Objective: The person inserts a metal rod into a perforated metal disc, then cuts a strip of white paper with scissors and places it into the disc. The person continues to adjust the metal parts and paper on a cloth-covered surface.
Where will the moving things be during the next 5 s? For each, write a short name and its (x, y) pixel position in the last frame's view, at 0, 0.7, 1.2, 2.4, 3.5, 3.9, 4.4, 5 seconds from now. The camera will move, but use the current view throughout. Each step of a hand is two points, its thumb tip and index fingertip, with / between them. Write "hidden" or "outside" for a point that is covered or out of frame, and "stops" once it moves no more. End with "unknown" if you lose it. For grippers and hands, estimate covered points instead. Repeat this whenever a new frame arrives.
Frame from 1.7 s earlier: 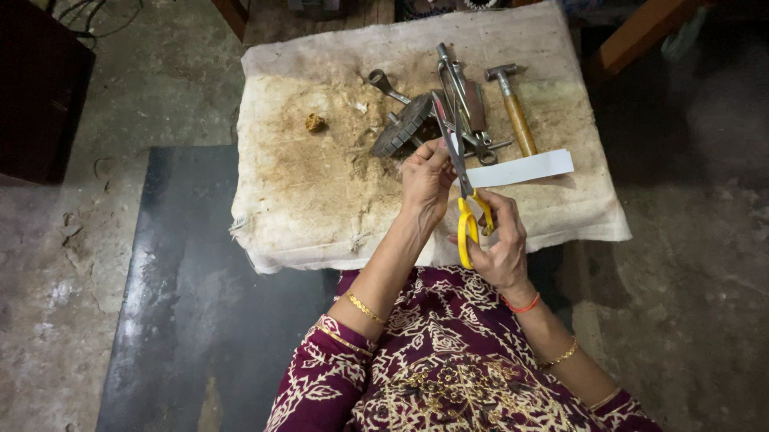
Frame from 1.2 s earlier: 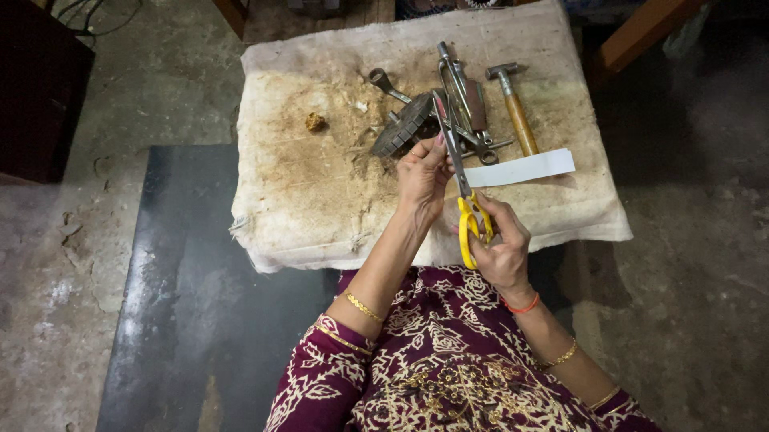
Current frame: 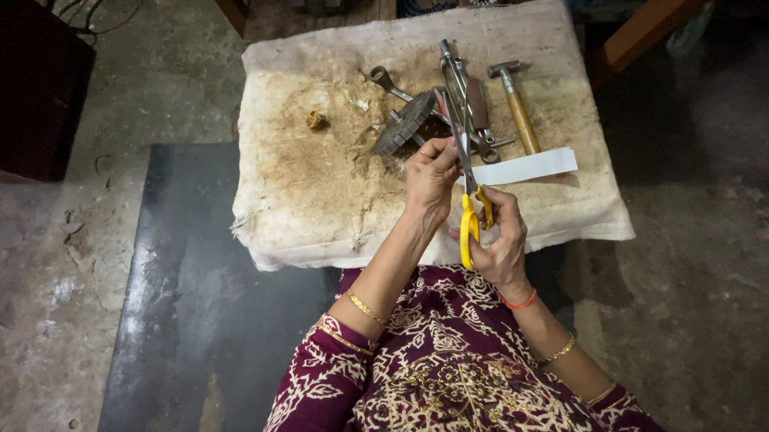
yellow-handled scissors: (469, 181) (465, 183) (468, 180) (470, 156) (456, 177) (458, 176) stops
small piece of white paper: (458, 140) (452, 138) (460, 142) (446, 161) (445, 168) (450, 165) hidden hidden
left hand: (453, 142)/(457, 145) (448, 141)/(450, 145) (454, 144)/(456, 149) (439, 155)/(442, 158) (442, 162)/(440, 158) (445, 166)/(442, 156) (429, 165)/(417, 149) (389, 140)/(381, 105)
right hand: (458, 221)/(483, 189) (465, 221)/(478, 194) (466, 214)/(480, 193) (472, 186)/(487, 173) (475, 197)/(482, 189) (464, 200)/(477, 178) (442, 172)/(437, 156) (434, 150)/(438, 143)

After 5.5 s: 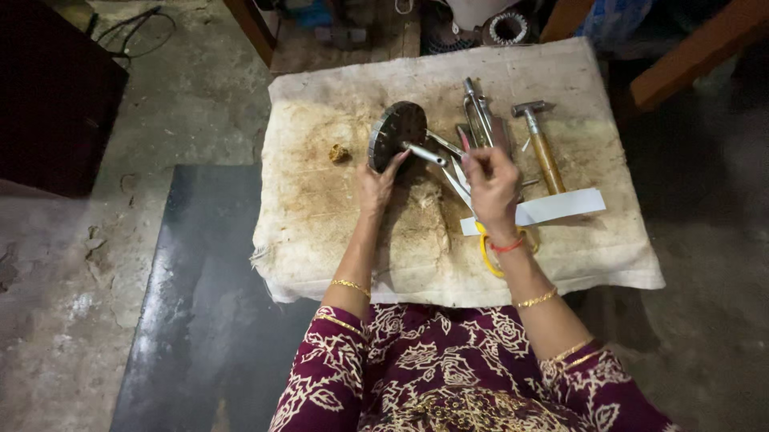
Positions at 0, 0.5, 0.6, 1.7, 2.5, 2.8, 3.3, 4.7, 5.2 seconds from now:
perforated metal disc with rod: (396, 136) (395, 134) (394, 135) (400, 137) (403, 137) (403, 138) (430, 151) (441, 152) (440, 152)
small piece of white paper: (466, 155) (407, 131) (405, 127) (410, 133) (410, 132) (412, 133) hidden hidden hidden
left hand: (404, 155)/(397, 148) (404, 153)/(399, 148) (405, 154)/(399, 150) (408, 157)/(402, 152) (407, 158)/(400, 156) (410, 158)/(402, 155) (416, 173)/(409, 147) (449, 162)/(440, 134) (448, 163)/(439, 135)
right hand: (467, 159)/(468, 159) (402, 131)/(408, 127) (404, 130)/(409, 126) (407, 137)/(413, 130) (409, 135)/(418, 133) (414, 139)/(419, 135) (441, 155)/(448, 142) (423, 191)/(456, 150) (422, 192)/(448, 148)

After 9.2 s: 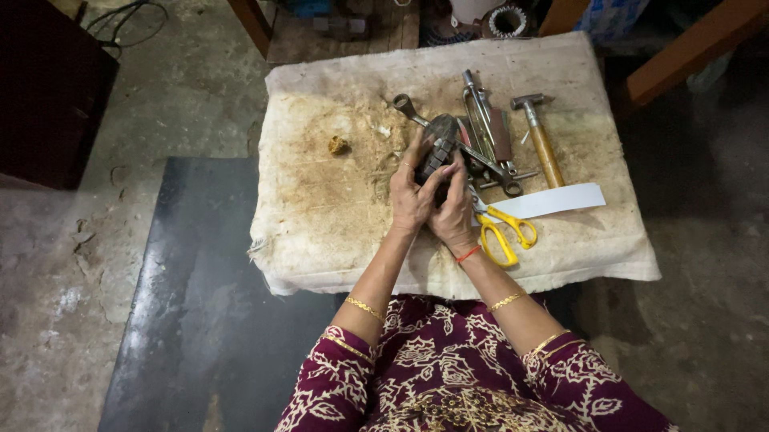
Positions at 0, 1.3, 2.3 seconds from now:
perforated metal disc with rod: (437, 149) (432, 162) (440, 182)
left hand: (449, 167)/(427, 135) (392, 161)/(392, 142) (395, 159)/(406, 169)
right hand: (425, 187)/(452, 153) (435, 175)/(440, 162) (450, 177)/(455, 152)

